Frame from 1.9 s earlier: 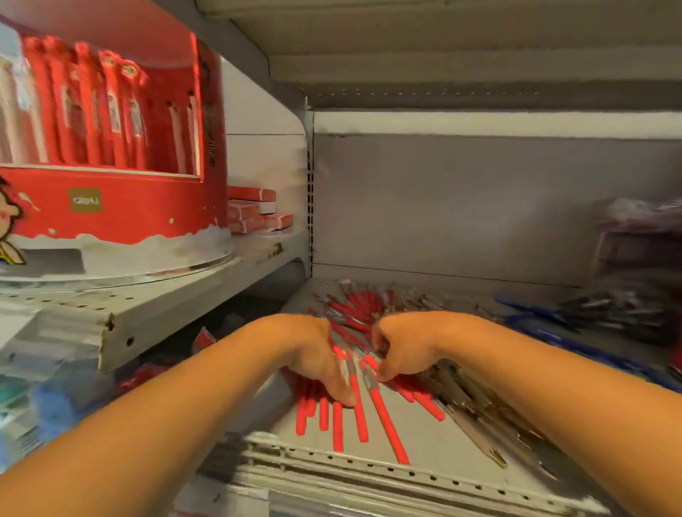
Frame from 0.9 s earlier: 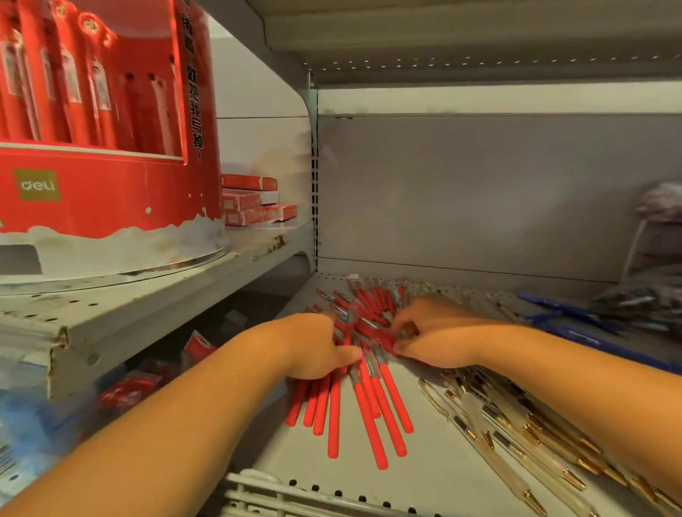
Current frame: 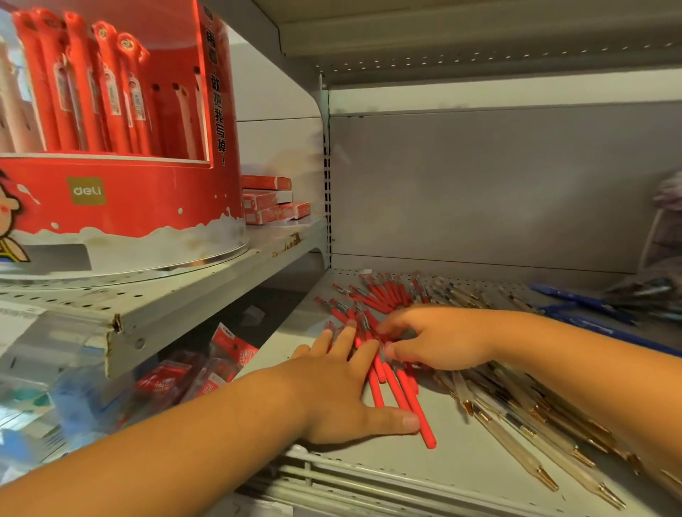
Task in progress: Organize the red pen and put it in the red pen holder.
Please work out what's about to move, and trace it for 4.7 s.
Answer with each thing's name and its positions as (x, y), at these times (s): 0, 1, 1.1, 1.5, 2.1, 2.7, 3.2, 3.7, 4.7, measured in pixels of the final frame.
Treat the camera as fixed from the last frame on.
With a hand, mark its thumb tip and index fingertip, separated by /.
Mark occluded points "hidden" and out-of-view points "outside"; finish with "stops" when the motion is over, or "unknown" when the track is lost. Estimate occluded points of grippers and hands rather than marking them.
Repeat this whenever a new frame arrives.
bunch of red pens: (382, 375) (347, 381) (351, 381) (364, 373) (355, 374) stops
left hand: (414, 423)/(381, 334) (388, 311)/(380, 339) (399, 323)/(382, 318) (360, 458)/(371, 339) (407, 295)/(377, 302) (383, 308)/(389, 303) (383, 307)/(398, 310) (388, 292)/(402, 295) (371, 321)/(381, 315)
right hand: (378, 353)/(376, 346) (359, 415)/(350, 342) (367, 419)/(351, 343) (373, 416)/(345, 346) (422, 304)/(405, 309) (412, 298)/(415, 302) (442, 292)/(441, 300) (428, 309)/(435, 305) (415, 296)/(431, 304)

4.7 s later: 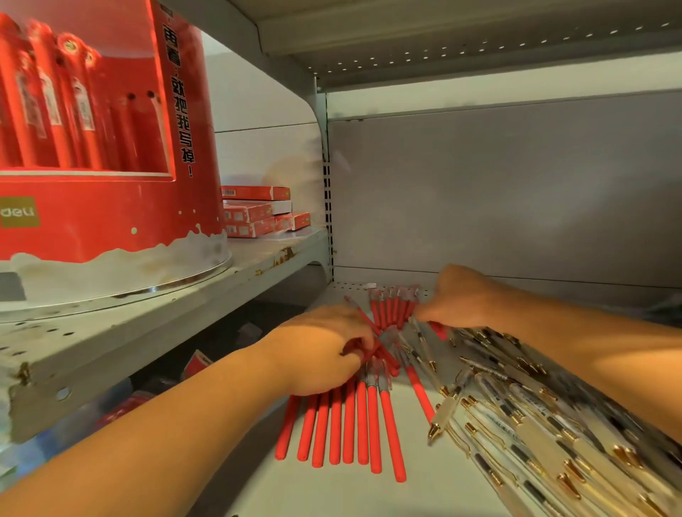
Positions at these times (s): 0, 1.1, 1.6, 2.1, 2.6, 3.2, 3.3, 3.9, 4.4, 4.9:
bunch of red pens: (343, 410) (349, 407) (358, 403) (358, 394) (353, 395) (348, 401) (350, 400) (363, 400) (341, 406) (334, 403)
handful of red pens: (391, 309) (393, 309) (385, 317) (394, 307) (402, 295) (371, 362) (370, 364) hidden hidden hidden
left hand: (364, 349)/(377, 342) (378, 302)/(361, 319) (367, 323)/(358, 325) (375, 324)/(363, 327) (371, 310)/(367, 282) (374, 332)/(364, 340) (377, 333)/(358, 344) (384, 353)/(358, 344) (354, 343)/(363, 349) (362, 324)/(373, 371)
right hand: (417, 318)/(436, 329) (379, 290)/(393, 304) (348, 305)/(369, 308) (386, 307)/(385, 296) (383, 290)/(387, 297) (373, 347)/(373, 352) (384, 351)/(383, 359) (398, 349)/(385, 344) (336, 493)/(326, 369) (278, 500)/(312, 388)

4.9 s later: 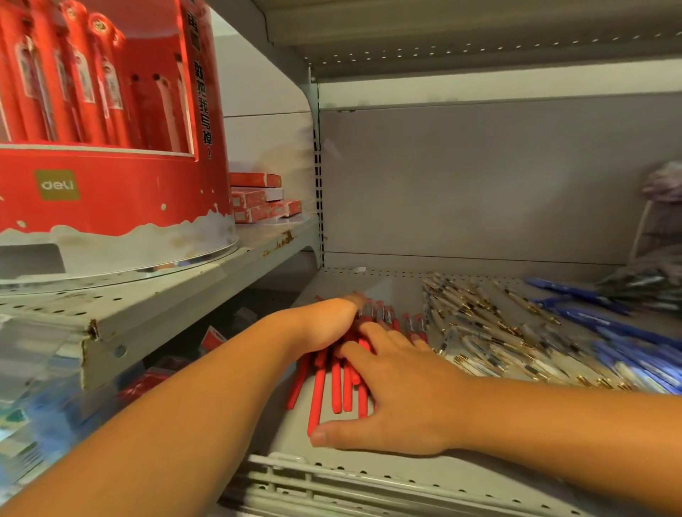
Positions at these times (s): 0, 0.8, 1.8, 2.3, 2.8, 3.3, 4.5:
bunch of red pens: (343, 368) (362, 362) (376, 343) (384, 340) (388, 337) stops
small handful of red pens: hidden hidden (351, 308) (357, 301) (371, 268) (387, 287) (385, 322)
left hand: (366, 296)/(375, 339) (380, 293)/(380, 317) (394, 379)/(369, 310) (400, 377)/(376, 295) (402, 398)/(389, 318) (402, 377)/(386, 287) (407, 371)/(398, 299)
right hand: (314, 438)/(326, 353) (360, 404)/(345, 328) (328, 305)/(342, 308) (334, 291)/(336, 282) (367, 239)/(371, 231) (392, 256)/(397, 230) (362, 271)/(350, 296)

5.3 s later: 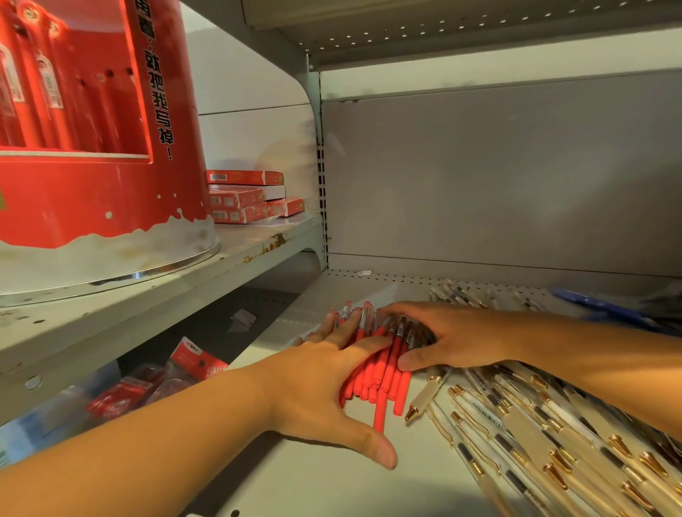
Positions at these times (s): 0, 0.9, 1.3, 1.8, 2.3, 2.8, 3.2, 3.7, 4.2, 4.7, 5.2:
bunch of red pens: (378, 365) (381, 362) (364, 367) (342, 373) (355, 373) (369, 401) (386, 351) stops
bunch of beige gold-tipped pens: (538, 426) (538, 426) (538, 426) (538, 426) (538, 426) (582, 471) (603, 472) (606, 470) (598, 457) (552, 424) (539, 443)
left hand: (389, 457)/(405, 332) (397, 421)/(394, 335) (369, 414)/(382, 313) (310, 436)/(335, 336) (338, 406)/(359, 323) (430, 336)/(425, 347) (446, 359)/(441, 360) (491, 379)/(502, 375) (490, 351)/(500, 351) (485, 366)/(506, 366) (473, 349)/(501, 358)
right hand: (391, 363)/(373, 310) (366, 274)/(354, 312) (371, 318)/(357, 313) (355, 383)/(335, 313) (391, 339)/(373, 307) (472, 388)/(451, 399) (522, 393)/(485, 396) (526, 403)/(490, 379) (537, 389)/(529, 376) outside/(473, 471) outside/(463, 456)

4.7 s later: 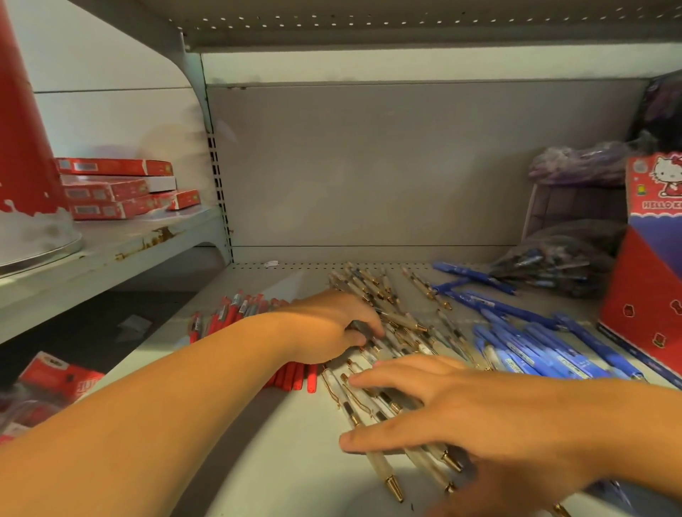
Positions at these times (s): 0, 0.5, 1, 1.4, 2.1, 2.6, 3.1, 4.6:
bunch of beige gold-tipped pens: (405, 368) (396, 383) (395, 386) (396, 381) (403, 377) (446, 376) (447, 377) (422, 384)
left hand: (368, 333)/(386, 331) (358, 320)/(383, 325) (350, 331)/(386, 327) (362, 335)/(390, 325) (386, 335)/(398, 335) (483, 421)/(475, 351) (468, 402)/(461, 356) (441, 357)/(437, 318)
right hand: (393, 483)/(341, 420) (371, 465)/(337, 410) (393, 479)/(344, 425) (383, 455)/(336, 391) (386, 418)/(347, 353) (482, 366)/(453, 359) (491, 384)/(474, 385) outside/(431, 405)

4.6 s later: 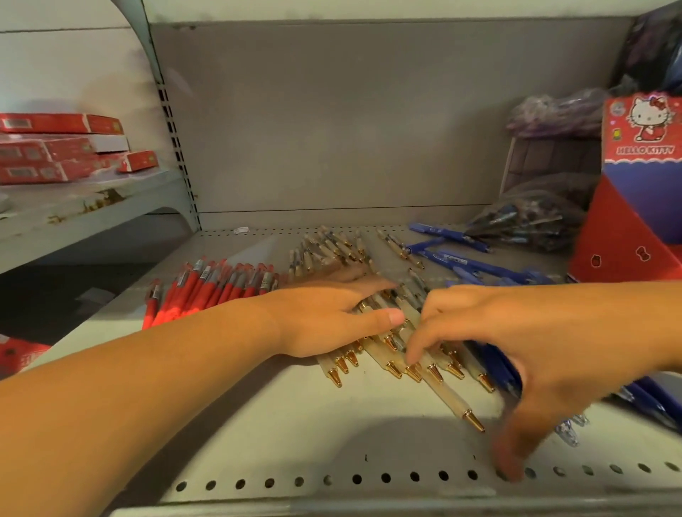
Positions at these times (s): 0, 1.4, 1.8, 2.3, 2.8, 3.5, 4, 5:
bunch of beige gold-tipped pens: (389, 341) (393, 333) (390, 326) (401, 329) (357, 331) stops
handful of beige gold-tipped pens: (332, 250) (332, 250) (332, 250) (332, 250) (352, 252) (349, 260) (352, 259) (354, 213)
left hand: (404, 312)/(405, 275) (431, 382)/(416, 321) (478, 393)/(437, 326) (465, 366)/(435, 307) (355, 242)/(337, 237) (327, 226)/(313, 234) (306, 250)/(303, 250) (300, 209)/(298, 211)
right hand: (496, 471)/(389, 358) (451, 346)/(420, 315) (419, 319)/(435, 324) (434, 336)/(426, 327) (401, 247)/(400, 252) (335, 232)/(363, 238) (314, 249)/(339, 243) (326, 196)/(331, 191)

